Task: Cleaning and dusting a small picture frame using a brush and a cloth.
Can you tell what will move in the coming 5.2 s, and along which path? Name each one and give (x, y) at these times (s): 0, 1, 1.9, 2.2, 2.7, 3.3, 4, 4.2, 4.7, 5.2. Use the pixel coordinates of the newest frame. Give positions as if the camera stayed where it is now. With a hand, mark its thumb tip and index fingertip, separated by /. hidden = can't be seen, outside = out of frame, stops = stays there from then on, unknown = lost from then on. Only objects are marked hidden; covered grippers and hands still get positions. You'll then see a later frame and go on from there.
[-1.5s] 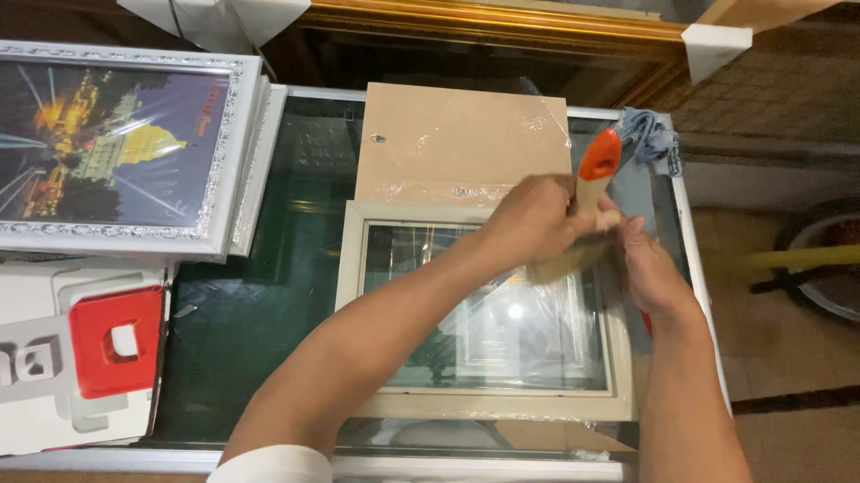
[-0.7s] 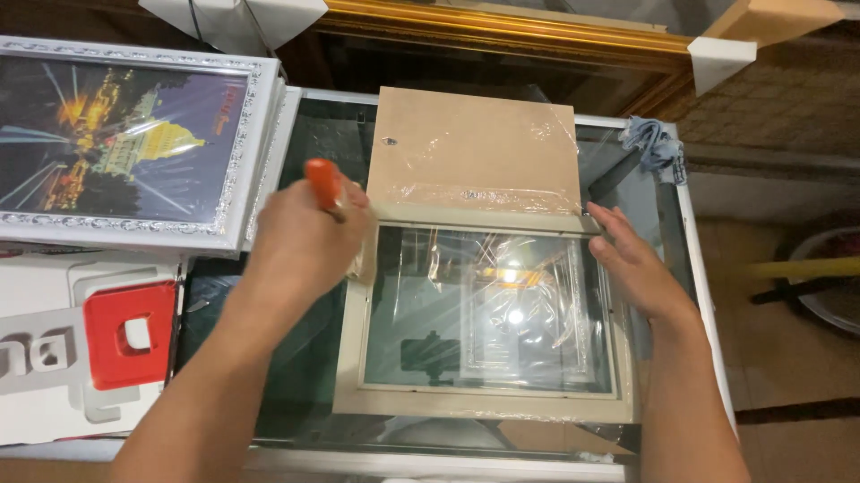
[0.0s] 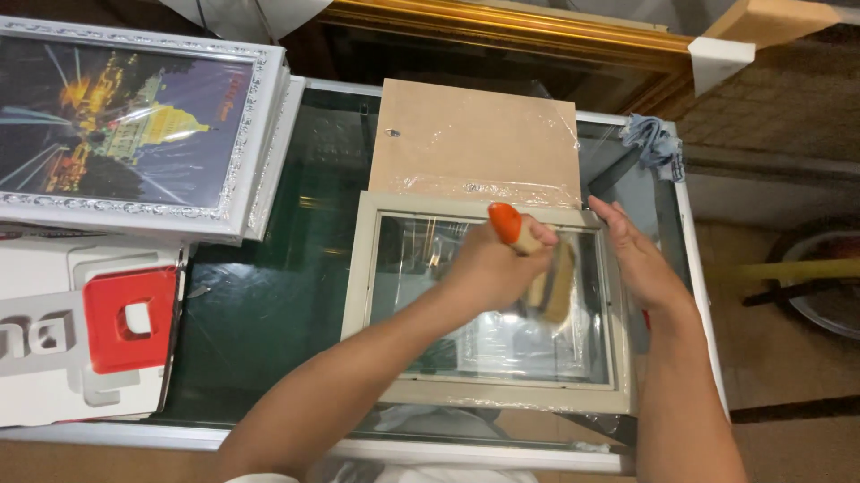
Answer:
wide paintbrush with orange-tipped wooden handle: (540, 262) (556, 321) (399, 315) (406, 156) (452, 260) (496, 338) (578, 339) (549, 298) (609, 307) (581, 197)
left hand: (549, 260)/(555, 248) (569, 326)/(571, 317) (397, 328)/(400, 336) (405, 173)/(423, 174) (464, 281)/(464, 278) (503, 351)/(510, 347) (579, 361)/(573, 372) (568, 315)/(562, 322) (630, 337)/(625, 326) (595, 195)/(601, 190)
right hand: (621, 221)/(591, 205) (609, 224)/(585, 203) (604, 228)/(587, 208) (602, 228)/(583, 205) (601, 228)/(583, 206) (603, 233)/(582, 208) (605, 231)/(584, 206) (603, 233)/(584, 209) (591, 259)/(588, 208) (667, 218)/(588, 192)

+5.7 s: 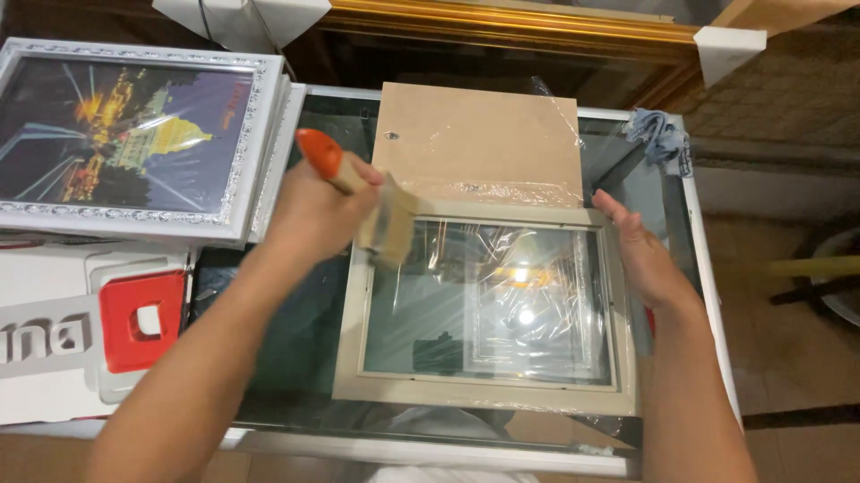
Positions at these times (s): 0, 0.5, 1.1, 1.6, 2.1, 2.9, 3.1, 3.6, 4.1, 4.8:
wide paintbrush with orange-tipped wooden handle: (363, 196) (490, 210) (468, 228) (431, 252) (603, 261) (517, 312) (603, 322) (451, 332) (453, 329) (373, 312)
left hand: (373, 196)/(381, 182) (486, 215)/(504, 207) (482, 224)/(484, 220) (439, 256)/(444, 251) (620, 264)/(620, 254) (515, 328)/(514, 326) (612, 346)/(614, 345) (452, 335)/(464, 329) (464, 332)/(478, 347) (389, 310)/(388, 310)
right hand: (640, 213)/(597, 194) (667, 212)/(602, 195) (688, 205)/(614, 187) (680, 209)/(610, 190) (692, 206)/(616, 187) (675, 212)/(607, 193) (676, 212)/(606, 189) (673, 212)/(606, 196) stops

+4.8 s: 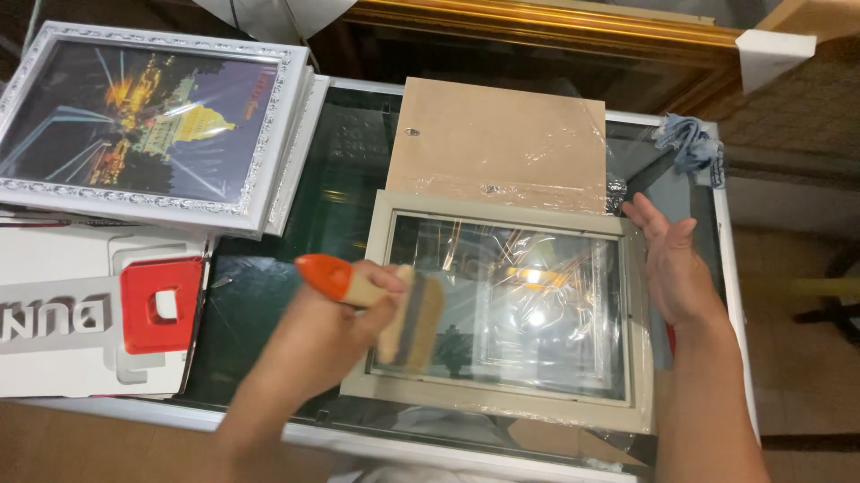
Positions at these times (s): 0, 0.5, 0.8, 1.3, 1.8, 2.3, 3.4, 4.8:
wide paintbrush with orange-tipped wooden handle: (383, 303) (531, 281) (593, 286) (332, 224) (578, 241) (372, 219) (371, 246) (447, 303)
left hand: (398, 303)/(398, 302) (555, 289)/(559, 285) (608, 294)/(617, 280) (338, 217)/(345, 201) (591, 240)/(596, 228) (375, 217)/(385, 203) (373, 236)/(390, 231) (460, 321)/(408, 354)
right hand: (697, 223)/(630, 200) (617, 232)/(615, 208) (631, 242)/(606, 219) (618, 235)/(603, 218) (625, 232)/(605, 217) (626, 238)/(605, 218) (630, 237)/(605, 217) (630, 229)/(614, 214)

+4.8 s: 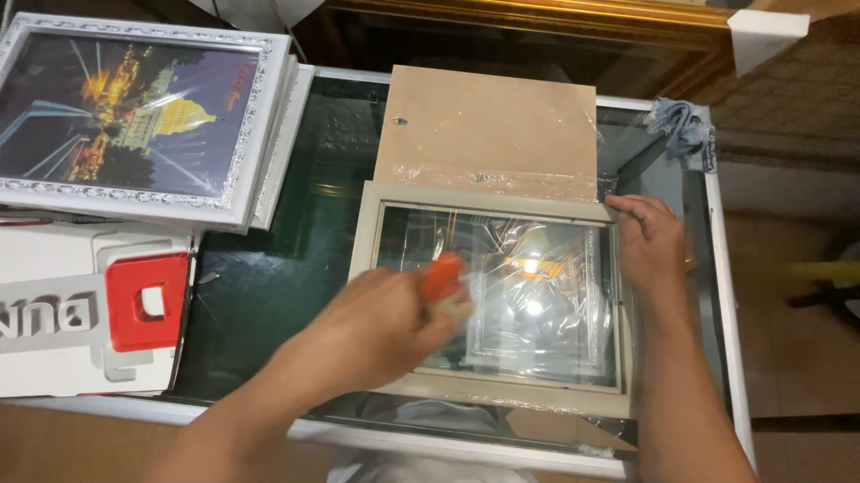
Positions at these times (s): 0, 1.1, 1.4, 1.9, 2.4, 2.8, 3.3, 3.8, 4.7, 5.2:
wide paintbrush with orange-tipped wooden handle: (443, 295) (545, 160) (499, 312) (477, 238) (443, 211) (426, 354) (439, 278) (558, 246) (623, 324) (296, 376)
left hand: (457, 313)/(405, 347) (557, 178)/(531, 160) (512, 315)/(503, 299) (487, 245)/(486, 229) (448, 211)/(462, 209) (428, 375)/(426, 348) (356, 150)/(357, 169) (392, 184)/(375, 190) (386, 182)/(363, 193) (385, 181)/(364, 195)
right hand: (626, 217)/(610, 203) (665, 197)/(635, 179) (656, 196)/(631, 179) (656, 197)/(631, 180) (653, 198)/(630, 180) (584, 239)/(600, 193) (454, 276)/(474, 224) (602, 264)/(594, 214) (683, 348)/(682, 292) (312, 398)/(289, 355)

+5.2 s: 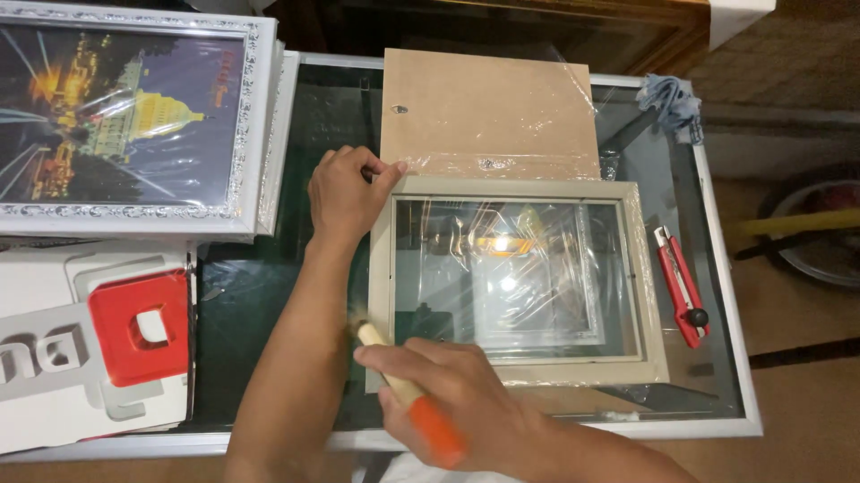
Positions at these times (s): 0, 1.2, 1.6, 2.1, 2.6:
wide paintbrush with orange-tipped wooden handle: (396, 378) (718, 220) (680, 191) (668, 194) (668, 194)
small blue-grey cloth: (672, 105) (672, 105) (672, 105) (664, 75) (505, 265)
left hand: (399, 168)/(377, 184) (399, 165)/(378, 183) (395, 165)/(374, 181) (386, 162)/(371, 173) (476, 275)/(485, 238)
right hand: (388, 397)/(365, 357) (696, 223)/(692, 191) (654, 180)/(689, 191) (688, 107)/(673, 92) (539, 289)/(524, 245)

